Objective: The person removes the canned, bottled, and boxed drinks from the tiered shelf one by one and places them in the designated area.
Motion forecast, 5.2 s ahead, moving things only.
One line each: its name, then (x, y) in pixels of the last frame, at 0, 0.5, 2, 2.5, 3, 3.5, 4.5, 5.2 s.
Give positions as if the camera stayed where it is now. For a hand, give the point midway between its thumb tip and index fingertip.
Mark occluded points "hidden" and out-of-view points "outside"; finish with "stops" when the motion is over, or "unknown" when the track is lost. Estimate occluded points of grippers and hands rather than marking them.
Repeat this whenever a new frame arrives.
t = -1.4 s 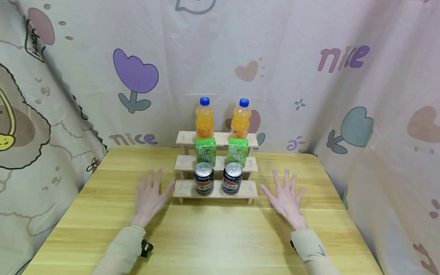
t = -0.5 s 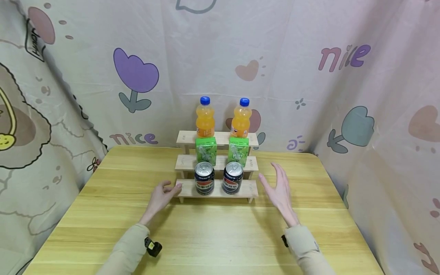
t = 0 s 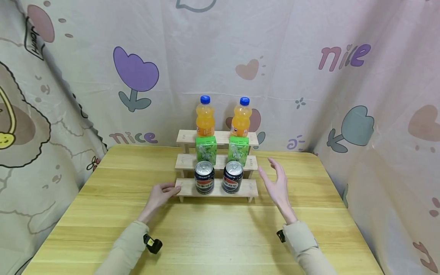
orange soda bottle with blue cap: (241, 119) (241, 119) (241, 119) (241, 119) (241, 119) (241, 119) (249, 117) (274, 119)
right hand: (261, 164) (259, 156) (254, 112) (244, 104) (238, 103) (238, 102) (248, 98) (276, 100)

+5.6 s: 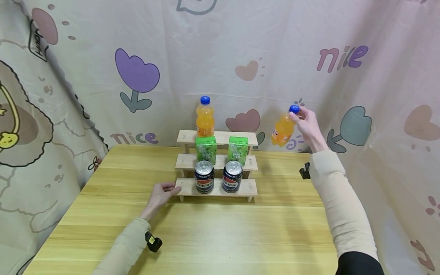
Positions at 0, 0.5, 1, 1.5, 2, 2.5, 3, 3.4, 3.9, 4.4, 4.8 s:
orange soda bottle with blue cap: (285, 128) (291, 140) (291, 154) (290, 163) stops
right hand: (288, 110) (294, 125) (295, 141) (294, 151) (294, 151) (292, 151) (296, 145) (295, 138) (283, 127) (247, 117) (225, 112)

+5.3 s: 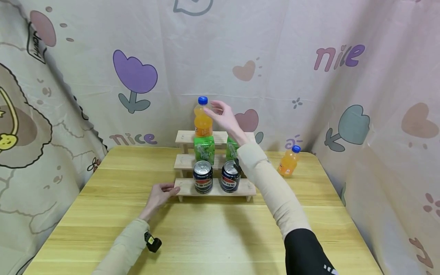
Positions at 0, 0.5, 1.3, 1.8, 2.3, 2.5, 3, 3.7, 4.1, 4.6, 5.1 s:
orange soda bottle with blue cap: (203, 119) (203, 119) (205, 119) (226, 113) (255, 116) (262, 120) (268, 135) (266, 156) stops
right hand: (203, 105) (193, 102) (197, 101) (221, 94) (252, 97) (261, 101) (269, 120) (268, 142) (268, 145) (267, 147) (267, 141)

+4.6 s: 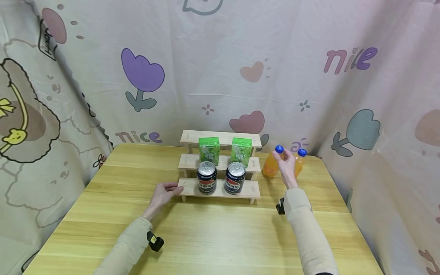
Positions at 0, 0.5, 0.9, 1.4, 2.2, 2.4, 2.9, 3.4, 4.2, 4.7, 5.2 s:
green drink carton: (241, 150) (241, 150) (241, 150) (241, 151) (249, 152) (259, 156) (278, 164) (294, 173) (300, 181) stops
right hand: (273, 150) (273, 143) (253, 142) (242, 143) (252, 142) (263, 145) (286, 153) (301, 163) (304, 171) (306, 172) (308, 173)

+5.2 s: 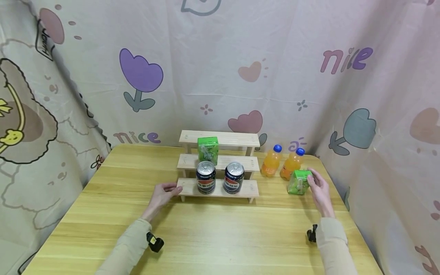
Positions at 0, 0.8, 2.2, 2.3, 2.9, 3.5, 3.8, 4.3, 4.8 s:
green drink carton: (208, 150) (208, 150) (208, 150) (208, 150) (208, 150) (208, 151) (207, 151) (210, 150) (222, 146)
right hand: (307, 172) (296, 157) (234, 146) (231, 145) (213, 140) (201, 144) (201, 144) (204, 143) (220, 139)

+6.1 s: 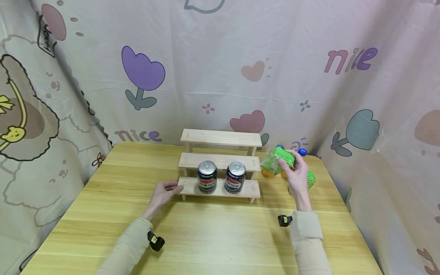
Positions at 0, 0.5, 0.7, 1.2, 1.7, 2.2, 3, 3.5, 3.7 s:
green drink carton: (277, 160) (278, 173) (278, 176) stops
right hand: (279, 156) (278, 168) (277, 170) (273, 172) (273, 172) (274, 171) (265, 165) (248, 169) (243, 171)

